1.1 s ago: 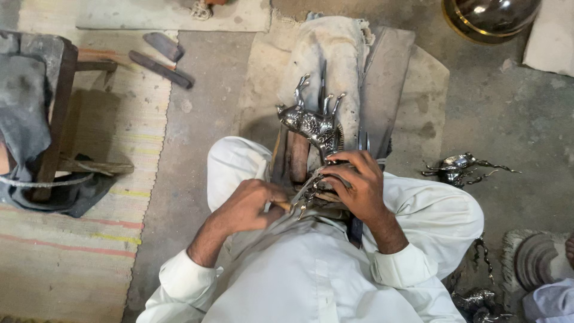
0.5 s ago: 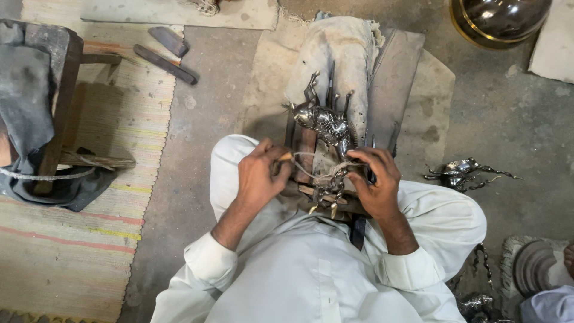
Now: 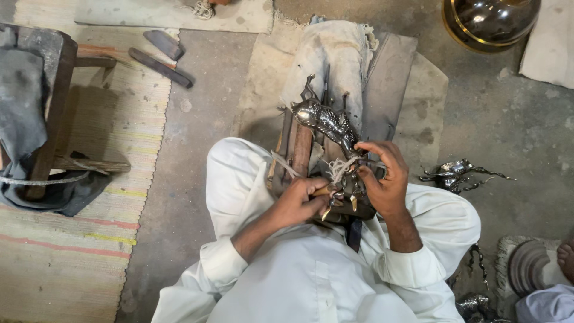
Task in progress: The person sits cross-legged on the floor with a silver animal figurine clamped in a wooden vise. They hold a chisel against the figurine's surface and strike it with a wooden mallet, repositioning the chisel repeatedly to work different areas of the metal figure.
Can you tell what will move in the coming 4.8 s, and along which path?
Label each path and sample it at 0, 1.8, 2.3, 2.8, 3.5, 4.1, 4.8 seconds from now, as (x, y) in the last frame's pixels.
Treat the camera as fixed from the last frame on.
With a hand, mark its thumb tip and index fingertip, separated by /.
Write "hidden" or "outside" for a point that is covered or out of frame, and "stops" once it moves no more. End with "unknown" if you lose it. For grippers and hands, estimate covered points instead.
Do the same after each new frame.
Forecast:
silver antelope figurine: (330, 124) (319, 136) (319, 136) (317, 135) (318, 139) (315, 137) (313, 138)
small chisel with orange-brown handle: (323, 191) (284, 169) (286, 176) (240, 147) hidden hidden hidden
knotted grey cord: (336, 168) (333, 166) (337, 166) (295, 176) (305, 161) (306, 157) (318, 168)
left hand: (324, 202)/(333, 196) (282, 177)/(293, 160) (286, 184)/(294, 172) (245, 150)/(251, 143) (302, 112)/(303, 101) (288, 117)/(297, 118) (282, 119)/(281, 104)
right hand: (354, 165)/(361, 145) outside (428, 163)/(434, 151) (336, 171)/(338, 152) (338, 175)/(339, 155) (336, 175)/(339, 154) (393, 218)/(374, 205)

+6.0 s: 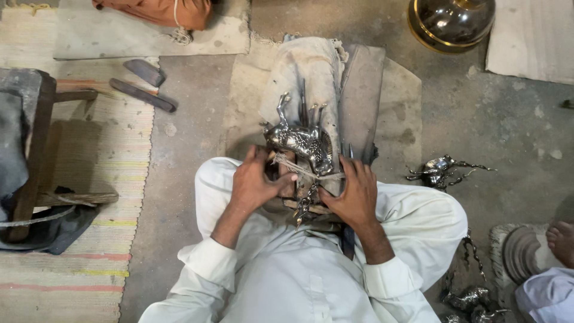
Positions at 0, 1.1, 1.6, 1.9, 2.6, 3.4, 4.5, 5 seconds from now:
small chisel with orange-brown handle: (271, 156) (252, 141) (291, 131) (299, 130) (300, 131) (335, 153) (335, 153) (331, 156)
dark wooden bar mallet: (347, 241) (351, 241) (385, 221) (408, 195) (389, 187) (404, 159) (409, 154) (420, 150)
knotted grey cord: (309, 174) (324, 184) stops
left hand: (294, 175)/(267, 149) (259, 149)/(258, 139) (300, 144)/(296, 127) (310, 143)/(306, 129) (311, 146)/(309, 132) (332, 164)/(335, 147) (330, 164)/(334, 149) (322, 161)/(333, 150)
right hand: (321, 190)/(341, 154) (354, 221)/(364, 199) (383, 215)/(374, 204) (399, 202)/(394, 195) (381, 200)/(376, 185) (396, 175)/(406, 159) (415, 165)/(415, 142) (406, 157)/(423, 147)

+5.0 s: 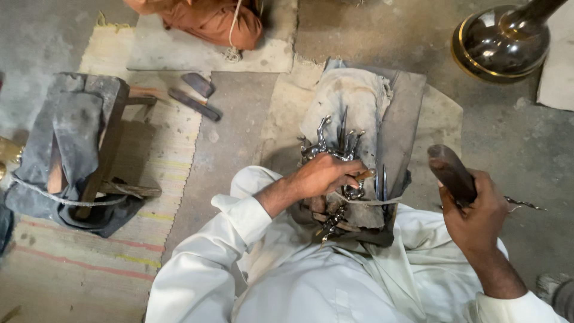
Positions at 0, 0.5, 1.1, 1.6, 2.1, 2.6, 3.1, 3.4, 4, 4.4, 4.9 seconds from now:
small chisel with orange-brown handle: (361, 176) (363, 176) (367, 174) (371, 175) (371, 176) (374, 178) (376, 182) (376, 182) (379, 183) (375, 175) (374, 176)
dark wooden bar mallet: (457, 179) (464, 178) (452, 178) (453, 184) (462, 194) (472, 193) (479, 203) (459, 208) (453, 208) (452, 190) (455, 199)
left hand: (352, 180)/(365, 170) (355, 182)/(363, 170) (359, 182)/(366, 169) (359, 180)/(368, 169) (357, 179)/(374, 170) (357, 180)/(376, 172) (354, 181)/(375, 175) (350, 181)/(374, 176) (355, 182)/(377, 177) (367, 187)/(374, 170) (365, 186)/(374, 172)
right hand: (441, 185)/(460, 176) (445, 183)/(464, 172) (452, 195)/(451, 169) (456, 193)/(466, 173) (459, 201)/(460, 180) (459, 203)/(465, 187) (456, 204)/(466, 192) (457, 214)/(460, 195) (454, 215)/(460, 201) (439, 202)/(458, 192) (455, 204)/(461, 185)

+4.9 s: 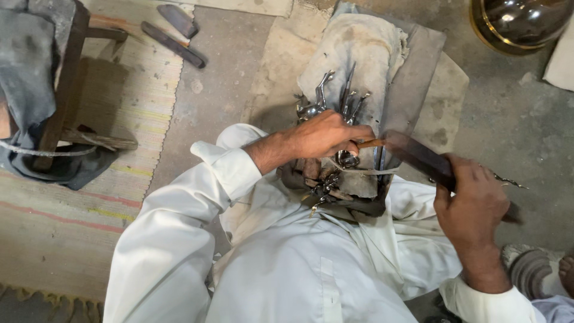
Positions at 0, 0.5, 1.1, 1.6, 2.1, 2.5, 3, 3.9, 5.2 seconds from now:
small chisel with orange-brown handle: (368, 144) (361, 122) (365, 134) (366, 136) (346, 131) (345, 131) (347, 131) (348, 121) (366, 133)
dark wooden bar mallet: (444, 172) (434, 170) (447, 149) (442, 166) (424, 155) (441, 140) (454, 139) (441, 145) (427, 151)
left hand: (357, 153)/(368, 139) (356, 137)/(364, 117) (358, 147)/(362, 129) (358, 144)/(365, 127) (347, 144)/(348, 123) (348, 140)/(344, 124) (348, 143)/(346, 126) (349, 139)/(355, 117) (356, 144)/(363, 128)
right hand: (442, 178)/(452, 159) (419, 185)/(432, 172) (430, 161)/(445, 149) (437, 179)/(441, 154) (415, 164)/(426, 152) (430, 142)/(434, 124) (439, 145)/(443, 123) (434, 153)/(440, 138) (425, 158)/(441, 152)

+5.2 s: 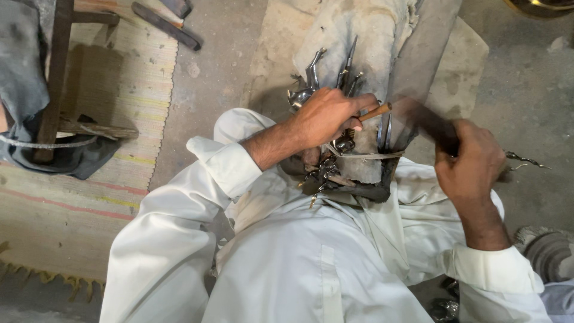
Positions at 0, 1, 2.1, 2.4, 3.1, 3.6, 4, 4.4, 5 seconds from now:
small chisel with orange-brown handle: (372, 113) (367, 117) (369, 119) (369, 118) (368, 118) (367, 120) (368, 120) (369, 120) (285, 77)
dark wooden bar mallet: (439, 130) (425, 134) (434, 136) (456, 130) (454, 121) (444, 129) (432, 133) (480, 128) (417, 211)
left hand: (362, 126)/(370, 108) (357, 129)/(369, 107) (356, 129)/(369, 110) (358, 129)/(369, 109) (358, 131)/(365, 108) (354, 134)/(365, 111) (349, 132)/(365, 112) (358, 131)/(366, 112) (298, 87)/(287, 75)
right hand: (437, 138)/(454, 131) (418, 147)/(430, 139) (437, 147)/(448, 138) (443, 143)/(457, 136) (430, 141)/(442, 131) (432, 144)/(448, 137) (435, 143)/(443, 134) (445, 135)/(459, 133) (406, 194)/(421, 180)

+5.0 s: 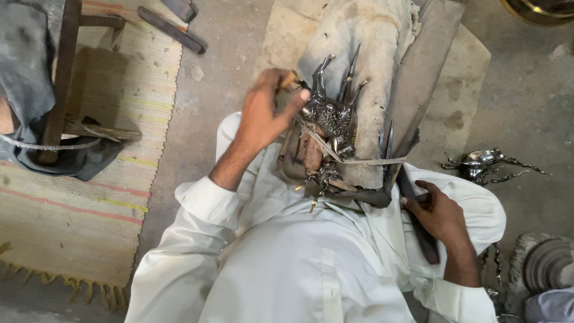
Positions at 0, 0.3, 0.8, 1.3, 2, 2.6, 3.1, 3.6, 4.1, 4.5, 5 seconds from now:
silver antelope figurine: (330, 117) (332, 115) (352, 112) (360, 102) (361, 82) (358, 93) stops
small chisel with orange-brown handle: (289, 81) (291, 89) hidden hidden (332, 162) (317, 148) (319, 94) (356, 89) (368, 98) (361, 106) hidden
dark wooden bar mallet: (419, 215) (365, 216) (365, 216) (365, 216) (365, 216) (365, 216) (367, 217) (401, 208) (471, 137) (485, 102) (506, 78)
knotted grey cord: (342, 161) (342, 161) (337, 146) (344, 145) (337, 122) (340, 133) (358, 144) stops
left hand: (302, 91)/(291, 79) (309, 94)/(304, 91) (327, 88)/(330, 79) (334, 127)/(329, 110) (328, 168)/(338, 147) (329, 163)/(324, 142) (326, 108)/(326, 91) (363, 103)/(358, 87) (376, 109)/(371, 92) (375, 110)/(365, 97) (373, 116)/(360, 110)
right hand: (408, 198)/(422, 185) (372, 174)/(383, 156) (358, 156)/(355, 149) (355, 155)/(358, 138) (370, 133)/(370, 118) (374, 148)/(379, 129) (385, 198)/(396, 173) (398, 189)/(394, 183) (446, 157)/(450, 139) (471, 106)/(477, 93) (502, 89)/(491, 74)

